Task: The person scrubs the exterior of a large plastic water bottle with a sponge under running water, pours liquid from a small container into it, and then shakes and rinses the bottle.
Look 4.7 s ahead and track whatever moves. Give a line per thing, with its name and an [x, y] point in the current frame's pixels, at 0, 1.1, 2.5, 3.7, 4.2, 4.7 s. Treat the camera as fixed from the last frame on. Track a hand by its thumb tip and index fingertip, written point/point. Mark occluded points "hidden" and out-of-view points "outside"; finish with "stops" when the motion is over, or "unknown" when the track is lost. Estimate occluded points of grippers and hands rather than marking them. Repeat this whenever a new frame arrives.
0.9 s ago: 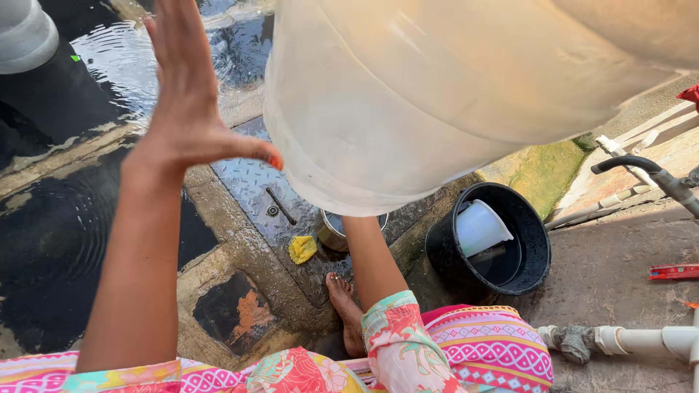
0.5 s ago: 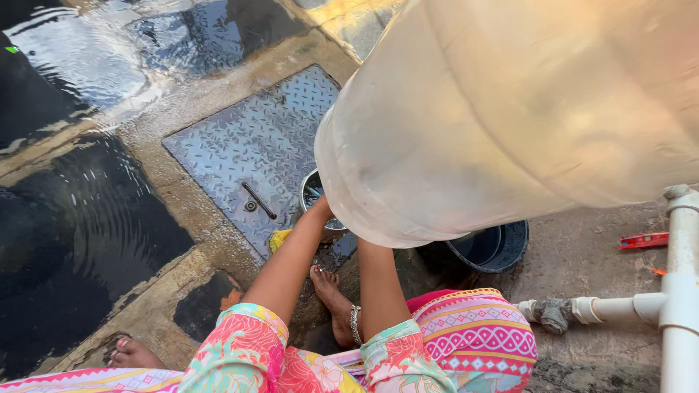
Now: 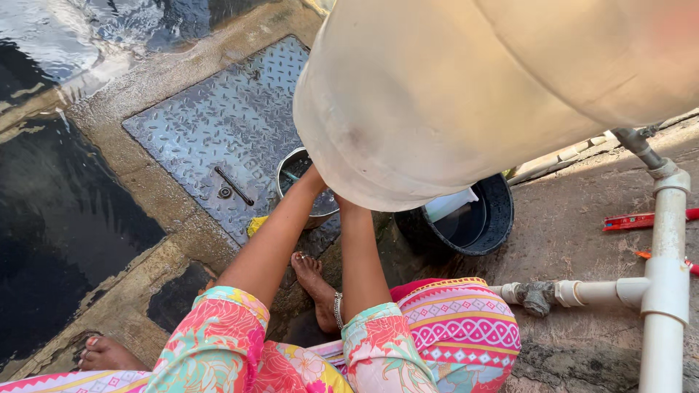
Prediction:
large translucent plastic water bottle: [470, 82] [348, 33] [258, 35] hidden hidden [142, 169]
white plastic mug with handle: [450, 204] [450, 204] [450, 204] [432, 181] [442, 197] [460, 171]
left hand: [371, 164]/[370, 136] [334, 134]/[324, 115] [338, 116]/[341, 108] unknown

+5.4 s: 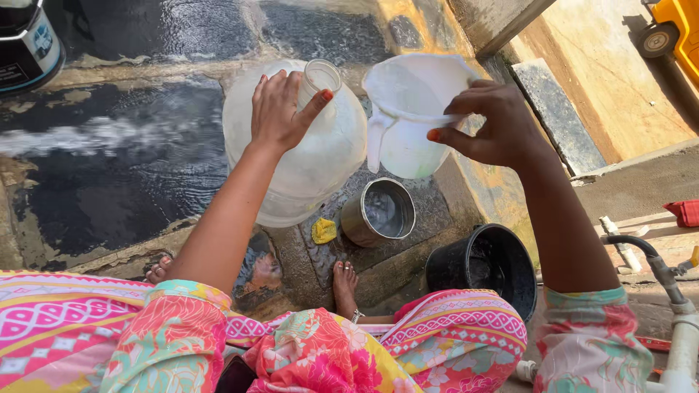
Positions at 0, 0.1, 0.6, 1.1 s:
white plastic mug with handle: [417, 112] [404, 104] [409, 99] [412, 106]
left hand: [330, 97]/[304, 80] [336, 104]/[303, 77] [347, 123]/[307, 74] [339, 144]/[303, 80]
right hand: [436, 139]/[449, 123] [422, 129]/[434, 109] [416, 106]/[427, 75] [404, 108]/[411, 79]

